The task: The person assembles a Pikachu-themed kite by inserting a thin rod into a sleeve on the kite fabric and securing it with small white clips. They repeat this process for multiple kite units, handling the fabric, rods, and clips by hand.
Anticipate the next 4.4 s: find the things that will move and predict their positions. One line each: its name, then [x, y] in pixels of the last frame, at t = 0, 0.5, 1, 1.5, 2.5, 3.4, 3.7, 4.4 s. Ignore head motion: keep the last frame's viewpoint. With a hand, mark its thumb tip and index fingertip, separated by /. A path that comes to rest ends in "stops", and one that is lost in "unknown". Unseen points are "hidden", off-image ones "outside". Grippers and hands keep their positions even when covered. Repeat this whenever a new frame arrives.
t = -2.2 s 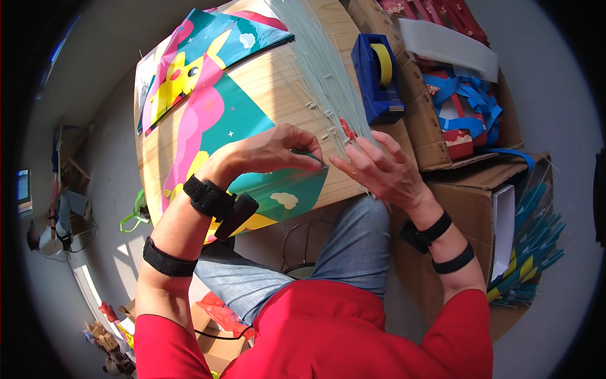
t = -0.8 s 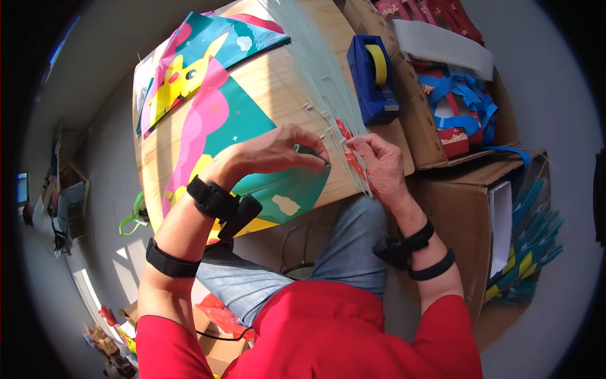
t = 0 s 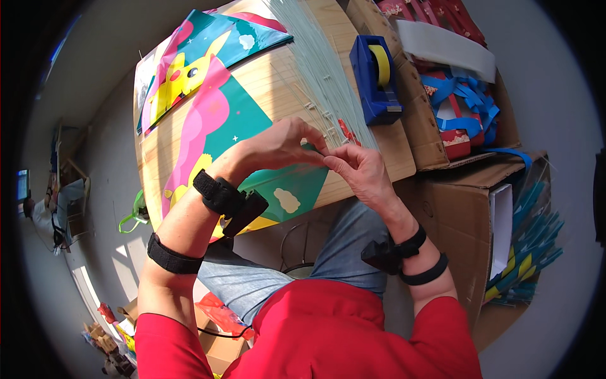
Pikachu kite fabric: [227, 156] [206, 179] [223, 189] [224, 207] [224, 214] [206, 218] [183, 222] [93, 268]
left hand: [326, 165]/[321, 157] [329, 162]/[325, 151] [265, 143]/[269, 137] [179, 187]/[152, 164] [176, 234]/[182, 225] [141, 244]/[139, 233] [115, 243]/[113, 231] [62, 300]/[52, 294]
right hand: [327, 160]/[326, 161] [332, 157]/[333, 157] [292, 210]/[288, 203] [322, 187]/[326, 195] [340, 136]/[327, 128] [313, 149]/[305, 131] [324, 132]/[326, 123] [129, 155]/[81, 116]

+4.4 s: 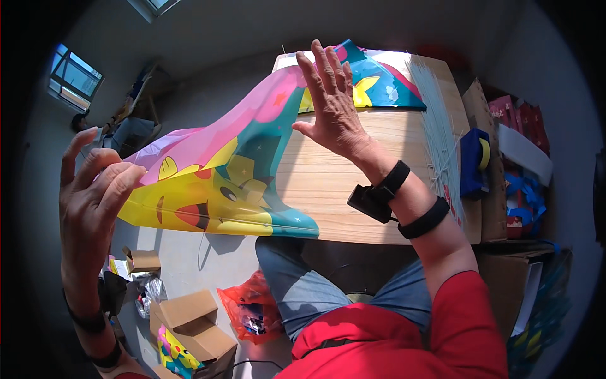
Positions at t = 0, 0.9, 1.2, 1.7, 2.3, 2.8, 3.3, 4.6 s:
Pikachu kite fabric: [223, 185] [336, 183] [345, 194] [344, 198] [340, 190] [335, 170] [342, 178] [341, 178]
left hand: [132, 186]/[136, 166] [326, 79]/[354, 68] [320, 231]/[306, 202] [275, 231]/[271, 233] [263, 230]/[261, 231] [272, 200]/[264, 182] [342, 235]/[334, 206] [335, 274]/[336, 254]
right hand: [296, 124]/[301, 60] [404, 210]/[404, 208] [411, 218]/[412, 216] [417, 219]/[420, 217] [421, 216]/[423, 215] [419, 196]/[421, 198] [378, 216]/[378, 203] [382, 275]/[386, 266]

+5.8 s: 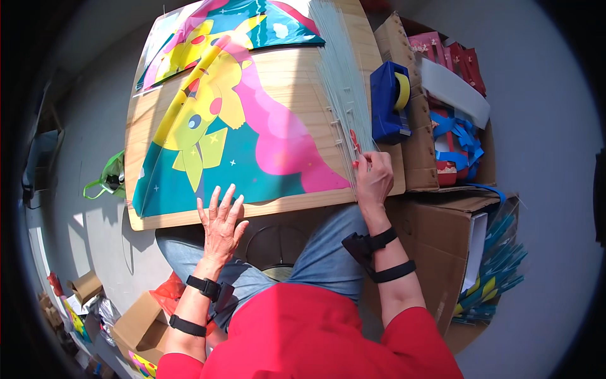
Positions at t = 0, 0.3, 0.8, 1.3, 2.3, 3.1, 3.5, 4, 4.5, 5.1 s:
thin rod with white clip: hidden [287, 92] [258, 144] [242, 192] [246, 193] [248, 194] [259, 192] stops
left hand: [246, 222]/[242, 196] [254, 221]/[245, 190] [225, 216]/[215, 195] [238, 210]/[235, 196] [255, 200]/[253, 182] [258, 197]/[255, 189] [256, 197]/[253, 189] [256, 198]/[252, 190] [260, 195]/[256, 190] [261, 195]/[257, 189]
right hand: [360, 157]/[364, 157] [331, 164]/[332, 164] [312, 186]/[314, 184] [281, 190]/[284, 184] [277, 190]/[279, 188] [276, 190]/[279, 188] [285, 186]/[289, 186] [288, 187]/[292, 186] stops

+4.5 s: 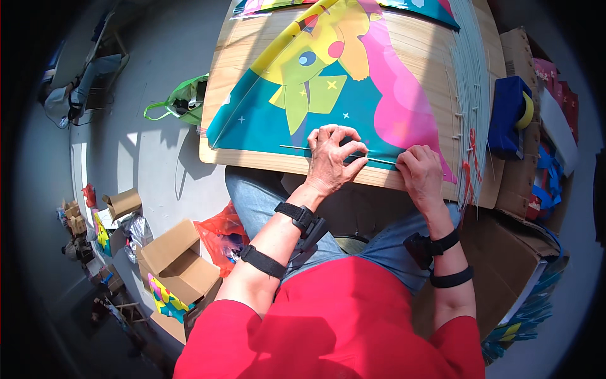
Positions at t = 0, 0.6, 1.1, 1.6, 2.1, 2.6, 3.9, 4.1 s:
left hand: [364, 161]/[363, 154] [366, 161]/[363, 153] [360, 162]/[359, 153] [358, 161]/[357, 152] [357, 162]/[357, 152] [362, 162]/[358, 153] [352, 168]/[357, 123] [354, 172]/[361, 123]
right hand: [399, 163]/[404, 162] [398, 163]/[403, 163] [410, 157]/[411, 145] [457, 188]/[459, 169] [449, 194]/[450, 183] [415, 168]/[424, 154] [378, 166]/[381, 164] [376, 162]/[381, 163]

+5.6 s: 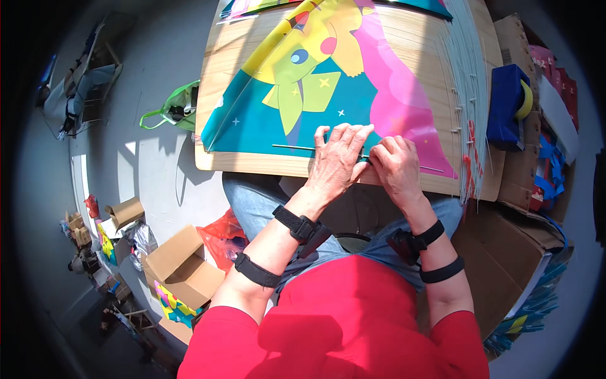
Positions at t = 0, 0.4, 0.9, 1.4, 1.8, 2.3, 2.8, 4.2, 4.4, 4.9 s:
left hand: [364, 163]/[372, 126] [365, 159]/[366, 148] [360, 160]/[362, 148] stops

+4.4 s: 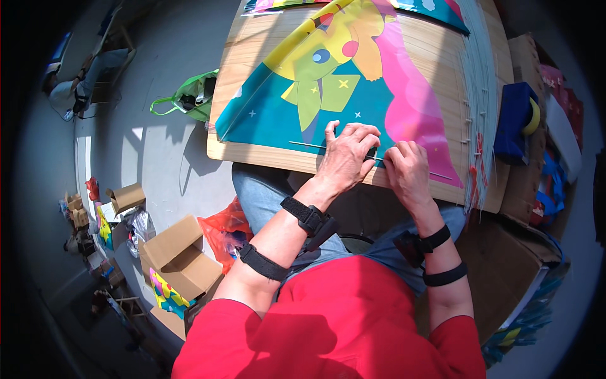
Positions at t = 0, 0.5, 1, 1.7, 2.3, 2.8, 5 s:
left hand: [371, 160]/[375, 148] [369, 161]/[374, 150] [368, 162]/[373, 150] [368, 168]/[376, 140] [368, 167]/[376, 140] [368, 168]/[375, 140] [451, 266]/[448, 263]
right hand: [387, 158]/[391, 159] [386, 160]/[388, 160] [384, 159]/[387, 158] [385, 157]/[388, 156] [385, 158]/[389, 159] [385, 159]/[388, 157] [450, 271]/[451, 269]

